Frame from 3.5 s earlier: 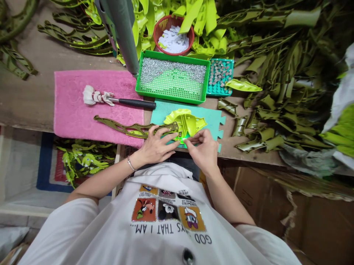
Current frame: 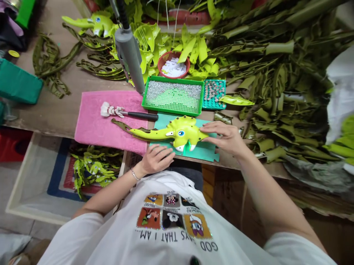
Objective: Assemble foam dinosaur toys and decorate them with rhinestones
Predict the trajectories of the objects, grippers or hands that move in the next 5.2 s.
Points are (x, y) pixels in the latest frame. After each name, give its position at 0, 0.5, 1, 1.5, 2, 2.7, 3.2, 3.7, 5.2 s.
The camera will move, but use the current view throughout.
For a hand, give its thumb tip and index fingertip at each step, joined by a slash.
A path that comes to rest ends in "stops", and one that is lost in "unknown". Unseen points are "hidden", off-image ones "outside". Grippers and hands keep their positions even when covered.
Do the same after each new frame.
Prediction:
lime dinosaur head shell with blue eye: (180, 133) (180, 133) (180, 133) (181, 129) (176, 123) (181, 122) (177, 137) (185, 141) (176, 133)
olive openwork plastic limb: (126, 128) (126, 127) (126, 127) (125, 122) (123, 120) (139, 128) (148, 133) (130, 129) (125, 123)
left hand: (171, 159)/(176, 155) (166, 139)/(165, 130) (167, 139)/(165, 132) (160, 134)/(167, 127) (169, 129)/(170, 119) (136, 122)/(140, 117) (146, 142)/(147, 129) (175, 145)/(178, 132) (179, 151)/(179, 122)
right hand: (201, 140)/(200, 131) (201, 138)/(197, 130) (199, 138)/(197, 128) (199, 124)/(197, 129) (185, 132)/(186, 126) (140, 122)/(142, 121) (182, 132)/(178, 123) (204, 124)/(202, 129) unknown

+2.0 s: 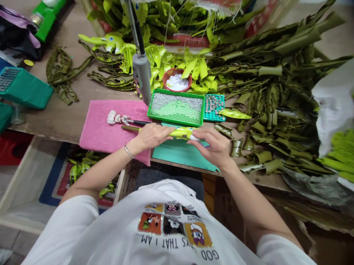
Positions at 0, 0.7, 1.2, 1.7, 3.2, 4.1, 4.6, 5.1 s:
lime dinosaur head shell with blue eye: (180, 133) (185, 133) (182, 146) (188, 150) (180, 143) (174, 142) (174, 144) (169, 146)
olive openwork plastic limb: (132, 129) (145, 137) (154, 142) (136, 137) (133, 131) (136, 133) (130, 135) (127, 137)
olive openwork plastic limb: hidden hidden hidden hidden hidden (234, 153) (217, 141) (217, 142)
left hand: (173, 139)/(174, 129) (142, 130)/(146, 126) (150, 150)/(152, 137) (178, 154)/(181, 141) (182, 160)/(183, 132) (204, 166)/(205, 143) (183, 160)/(185, 135) (180, 162)/(181, 138)
right hand: (189, 142)/(191, 137) (146, 130)/(148, 130) (187, 142)/(183, 134) (207, 135)/(204, 140) unknown

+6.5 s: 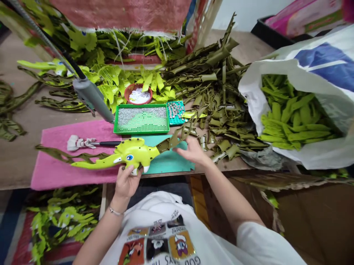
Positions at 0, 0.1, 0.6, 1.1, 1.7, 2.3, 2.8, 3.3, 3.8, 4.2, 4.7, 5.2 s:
lime dinosaur head shell with blue eye: (129, 155) (125, 154) (118, 155) (119, 158) (113, 165) (105, 162) (110, 160) (104, 160) (105, 160) (107, 161) (113, 163) (110, 163)
olive openwork plastic limb: (75, 156) (81, 155) (43, 157) (56, 154) (34, 154) (56, 144) (60, 144) (64, 150) (64, 152) (66, 154) (69, 156) (70, 154)
olive openwork plastic limb: (178, 136) (175, 138) (165, 137) (169, 145) (165, 153) (168, 154) (165, 154) (172, 147) (168, 150) (170, 150) (171, 149) (166, 149)
hollow lime leaf-shaped piece: (192, 115) (192, 115) (192, 115) (192, 115) (192, 115) (192, 115) (189, 116) (173, 144) (168, 156) (169, 154) (168, 153) (166, 152)
left hand: (132, 164)/(130, 158) (131, 163)/(128, 158) (126, 161)/(123, 153) (126, 167)/(125, 157) (132, 172)/(131, 159) (122, 170)/(123, 165) (148, 167)/(151, 155) (151, 169)/(150, 154) (152, 168)/(150, 157) (156, 173)/(152, 156) (153, 167)/(152, 157) (152, 164)/(151, 158)
right hand: (174, 148)/(172, 140) (183, 141)/(179, 132) (177, 141)/(180, 126) (145, 165)/(137, 152) (140, 170)/(135, 157) (135, 170)/(138, 168) (184, 121)/(180, 114) (180, 147)/(176, 139) (160, 164)/(164, 154) (161, 163)/(166, 154) (162, 159)/(165, 147) (167, 150)/(167, 151)

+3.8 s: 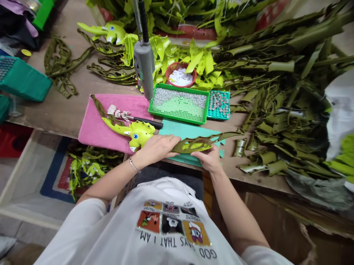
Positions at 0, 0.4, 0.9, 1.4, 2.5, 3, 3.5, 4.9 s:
lime dinosaur head shell with blue eye: (137, 133) (138, 135) (142, 138) (141, 138) (152, 130) (149, 131) (143, 134) (145, 136)
olive openwork plastic limb: (106, 116) (108, 118) (109, 121) (111, 119) (133, 117) (129, 116) (113, 118) (113, 121)
hollow lime leaf-shaped piece: (198, 147) (200, 146) (200, 144) (201, 143) (207, 136) stops
smooth lime curved cover piece: hidden hidden hidden hidden hidden hidden (324, 100) (191, 150)
left hand: (177, 154)/(178, 143) (181, 160)/(181, 143) (178, 154)/(180, 143) (178, 150)/(178, 144) (187, 149)/(180, 144) (187, 150)/(181, 144) (186, 150)/(183, 145) (194, 158)/(202, 133)
right hand: (189, 152)/(193, 144) (190, 152)/(195, 144) (193, 148)/(197, 137) (204, 140)/(199, 142) outside outside (297, 118)/(337, 97) (195, 159)/(189, 150)

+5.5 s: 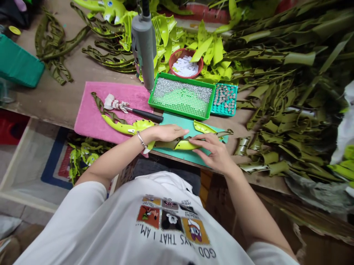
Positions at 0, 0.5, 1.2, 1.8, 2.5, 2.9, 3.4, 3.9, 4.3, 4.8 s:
lime dinosaur head shell with blue eye: (138, 128) (138, 129) (141, 127) (143, 127) (141, 119) (142, 110) (138, 109) (141, 136) (161, 143) (170, 137)
olive openwork plastic limb: (106, 113) (105, 112) (108, 110) (107, 110) (108, 108) (109, 105) (114, 105) (103, 108) (109, 120) (119, 116)
olive openwork plastic limb: (200, 138) (200, 138) (200, 136) (203, 136) (189, 136) (188, 131) (172, 123) (172, 146) (194, 146) (199, 143)
smooth lime curved cover piece: (187, 145) (186, 146) (188, 142) (186, 142) hidden hidden (186, 129) (187, 148) (213, 147) (213, 144)
left hand: (188, 132)/(182, 141) (181, 154)/(180, 145) (182, 152)/(182, 142) (179, 153)/(181, 141) (177, 136)/(189, 120) (182, 129)/(187, 121) (206, 141)/(201, 140) (133, 144)/(143, 125) (146, 140)/(157, 129) (164, 130)/(171, 116)
right hand: (194, 148)/(187, 142) (192, 149)/(185, 143) (210, 139)/(207, 141) (210, 139)/(207, 142) (181, 138)/(176, 128) (186, 134)/(184, 127) (207, 143)/(206, 142) (200, 149)/(192, 139) (225, 145)/(213, 138) (186, 97)/(178, 95)

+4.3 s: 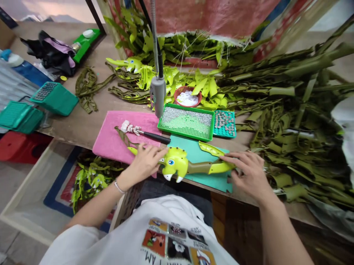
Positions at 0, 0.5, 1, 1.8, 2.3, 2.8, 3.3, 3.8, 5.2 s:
lime dinosaur head shell with blue eye: (171, 162) (180, 156) (173, 153) (173, 153) (173, 153) (173, 153) (173, 153) (173, 153) (173, 158)
olive openwork plastic limb: (126, 141) (137, 138) stops
smooth lime curved cover piece: (221, 168) (221, 165) (235, 163) stops
handful of small silver screws: hidden hidden (176, 114) (171, 140) (169, 159) (166, 167) (161, 165) (156, 166) (158, 170)
left hand: (156, 159)/(166, 149) (174, 150)/(180, 138) (176, 123)/(173, 118) (166, 133)/(175, 131) (165, 153)/(173, 151) (163, 159)/(171, 156) (156, 159)/(163, 156) (153, 159)/(159, 156) (159, 166)/(160, 161)
right hand: (232, 166)/(220, 158) (191, 122)/(184, 120) (177, 116)/(174, 118) (189, 143)/(189, 138) (194, 155)/(191, 150) (176, 164)/(172, 163) (175, 156)/(172, 157) (164, 161)/(163, 161) (177, 172)/(177, 172)

